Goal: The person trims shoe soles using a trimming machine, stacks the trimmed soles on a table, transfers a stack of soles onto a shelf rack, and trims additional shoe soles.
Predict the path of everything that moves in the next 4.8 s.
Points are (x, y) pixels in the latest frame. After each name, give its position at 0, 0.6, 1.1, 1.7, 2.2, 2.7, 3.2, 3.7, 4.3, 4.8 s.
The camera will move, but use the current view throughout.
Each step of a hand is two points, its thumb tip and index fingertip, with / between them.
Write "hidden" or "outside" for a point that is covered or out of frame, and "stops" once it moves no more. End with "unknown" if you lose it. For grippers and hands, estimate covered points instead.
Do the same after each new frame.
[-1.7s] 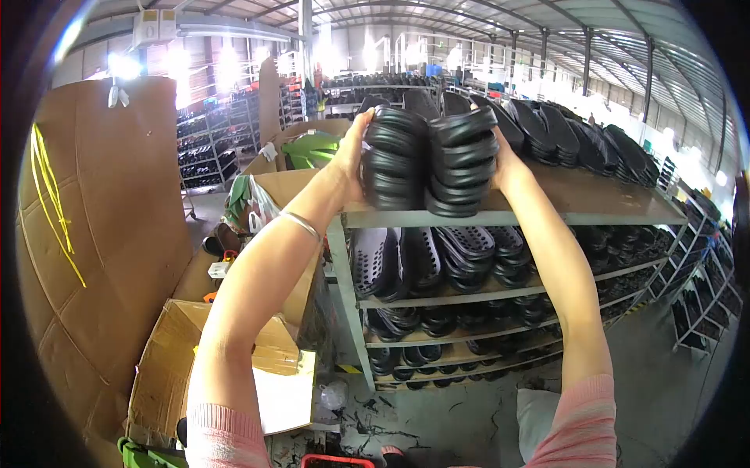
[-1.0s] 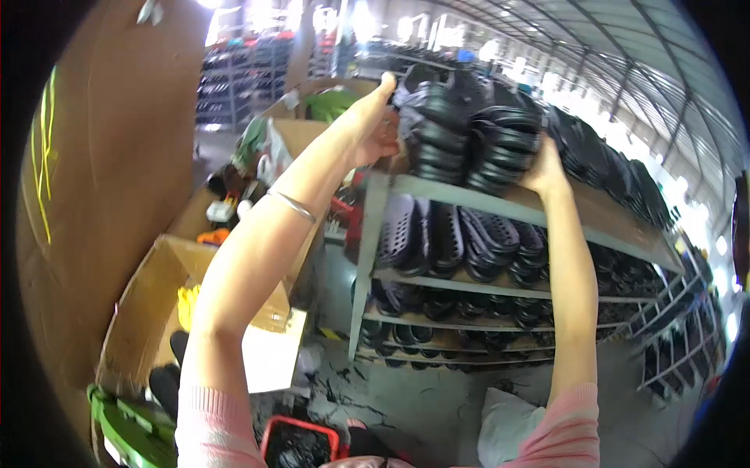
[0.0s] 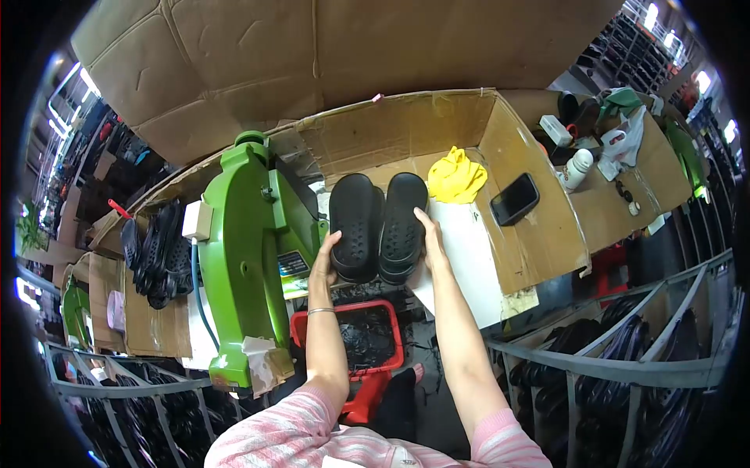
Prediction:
double stack of black soles: (377, 227) (416, 324) hidden hidden hidden hidden hidden hidden hidden hidden
black shoe sole: hidden hidden hidden hidden hidden hidden (164, 336) (292, 377) (298, 366) (267, 364)
left hand: (337, 231)/(343, 226) (373, 319)/(397, 315) outside/(601, 420) unknown
right hand: (421, 210)/(420, 214) (447, 337)/(468, 309) unknown

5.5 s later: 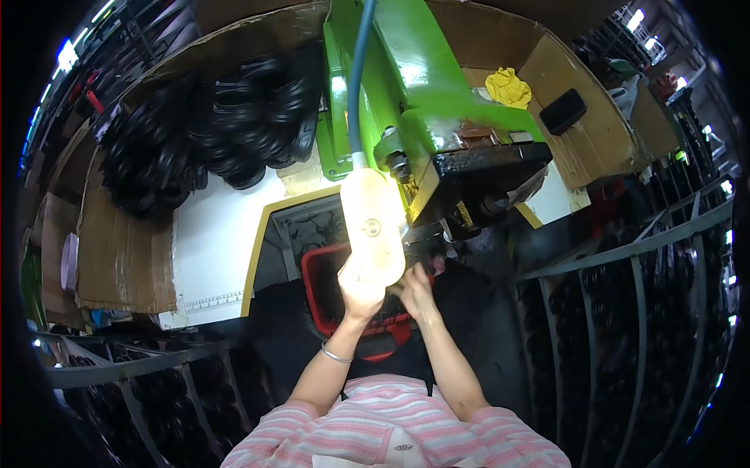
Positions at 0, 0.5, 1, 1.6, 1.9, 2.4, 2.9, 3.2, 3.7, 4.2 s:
black shoe sole: (412, 248) (420, 248) (426, 247) (354, 266) (388, 259) (426, 251) (406, 252) (350, 264) (413, 250) (364, 263)
left hand: (380, 262)/(376, 248) (413, 257)/(403, 242) (380, 265)/(375, 250) (295, 277)/(284, 266) (369, 271)/(364, 252) (412, 266)/(388, 243) (328, 278)/(315, 262) (294, 290)/(288, 277) (369, 281)/(341, 257) (339, 282)/(323, 271)
right hand: (408, 267)/(406, 250) (415, 273)/(412, 257) (476, 252)/(504, 235) (413, 257)/(432, 232) (418, 255)/(427, 235) (459, 250)/(471, 244) (449, 248)/(487, 223) (382, 265)/(432, 214) (465, 242)/(500, 207) (372, 258)/(424, 227)

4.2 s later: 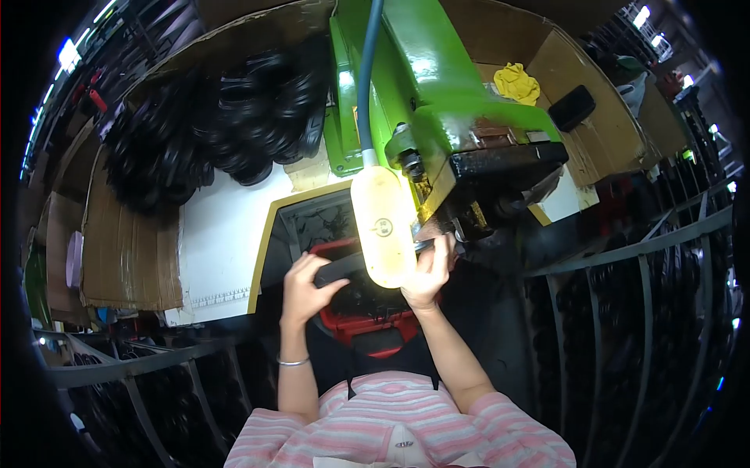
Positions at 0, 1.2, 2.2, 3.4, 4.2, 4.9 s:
black shoe sole: hidden (396, 255) (315, 304) (376, 252) (424, 247) (438, 239)
left hand: (347, 279)/(331, 268) (327, 269)/(319, 257) (276, 348)/(250, 336) (358, 268)/(346, 250) (421, 253)/(415, 247) (386, 254)/(384, 243)
right hand: (381, 256)/(434, 224) (463, 267)/(485, 236) (416, 262)/(408, 236) (405, 245)/(428, 225) (411, 262)/(401, 248) (499, 244)/(535, 224)

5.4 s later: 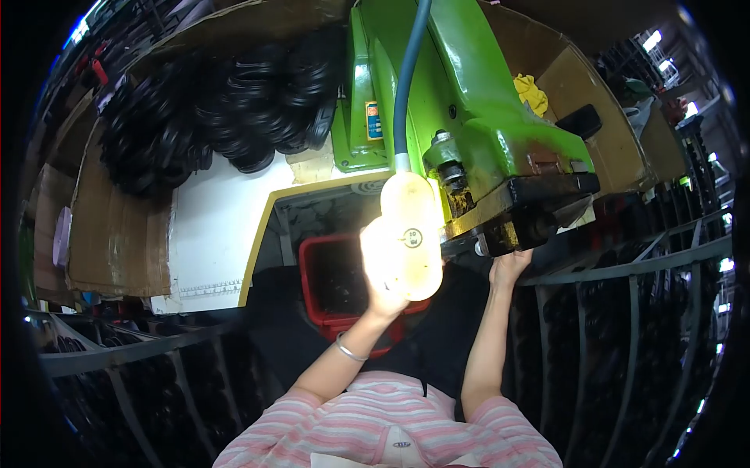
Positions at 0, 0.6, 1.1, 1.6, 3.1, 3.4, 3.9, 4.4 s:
black shoe sole: (455, 245) (432, 250) (375, 258) (425, 256) (504, 135) (509, 111) stops
black shoe sole: hidden hidden hidden hidden hidden (226, 162) (437, 252) (370, 262)
left hand: (429, 261)/(401, 227) (355, 263)/(346, 252) (310, 276)/(308, 267) (412, 268)/(393, 249) (319, 76)/(315, 62) (181, 239)/(163, 208) (387, 289)/(374, 265) (320, 284)/(303, 269)
right hand: (500, 235)/(526, 219) (487, 248)/(518, 226) (429, 257)/(442, 239) (429, 258)/(434, 243) (505, 149)/(514, 140) (487, 187)/(498, 175) (482, 256)/(519, 221) (427, 246)/(446, 236)

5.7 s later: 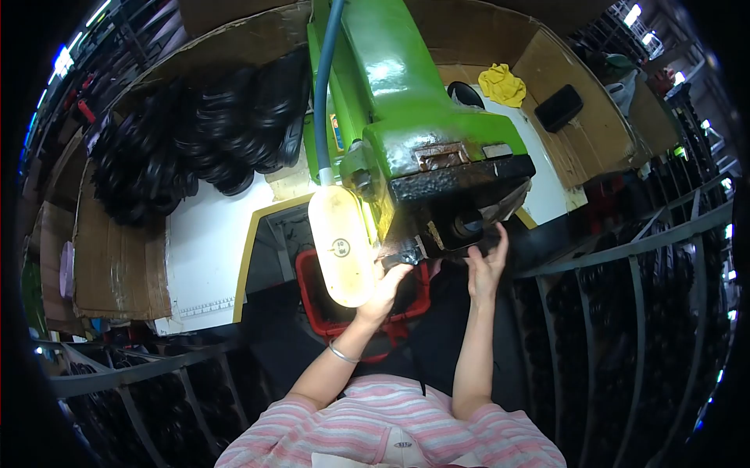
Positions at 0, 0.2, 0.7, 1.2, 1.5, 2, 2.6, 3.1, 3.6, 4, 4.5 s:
black shoe sole: (428, 247) (408, 255) (396, 266) (419, 246) (428, 245) (367, 272) (399, 258) (425, 250) (328, 286) (432, 299) (463, 121)
left hand: (409, 265)/(391, 252) (403, 263)/(384, 255) (382, 266)/(364, 255) (398, 266)/(373, 248) (375, 262)/(358, 254) (291, 290)/(281, 288) (394, 272)/(374, 254) (394, 278)/(370, 250) (286, 317)/(269, 302) (319, 267)/(315, 251) (278, 110)/(271, 98)
right hand: (466, 247)/(492, 224) (440, 255)/(455, 235) (411, 256)/(411, 238) (474, 231)/(491, 211) (484, 234)/(516, 216) (419, 264)/(452, 235) (398, 267)/(409, 241) (478, 249)/(496, 244) (380, 271)/(405, 247) (446, 290)/(467, 246) (475, 129)/(495, 120)

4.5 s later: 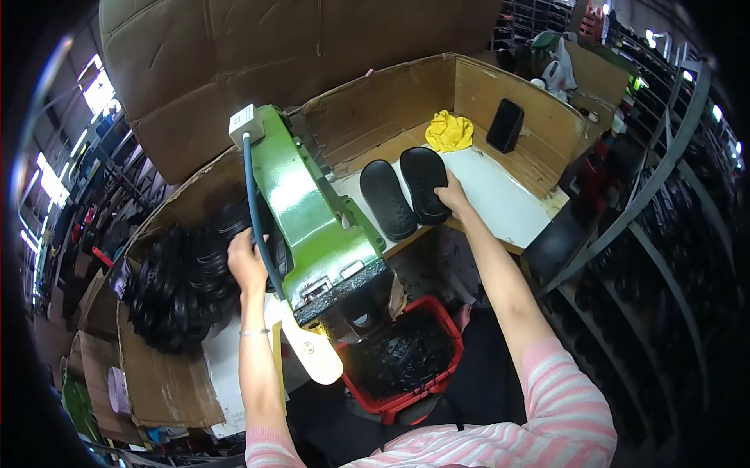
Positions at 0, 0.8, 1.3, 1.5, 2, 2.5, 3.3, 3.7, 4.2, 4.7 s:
black shoe sole: (425, 184) hidden hidden hidden (395, 176) stops
black shoe sole: hidden (391, 332) (349, 359) (356, 359) (402, 329) (415, 316) (381, 340) (378, 341) (403, 326) (374, 346)
left hand: (261, 242)/(251, 234) (354, 375)/(344, 357) (308, 394)/(305, 378) (333, 393)/(322, 382) (391, 345)/(379, 338) (397, 337)/(385, 329) (328, 373)/(316, 373) (363, 358)/(348, 346) (395, 345)/(375, 336) (326, 382)/(313, 364)
right hand: (434, 189)/(450, 170) (431, 314)/(458, 268) (386, 338)/(425, 296) (377, 341)/(400, 313) (404, 334)/(410, 317) (422, 344)/(416, 332) (420, 329)/(433, 293) (380, 348)/(388, 320) (440, 313)/(448, 300) (420, 323)/(439, 296)

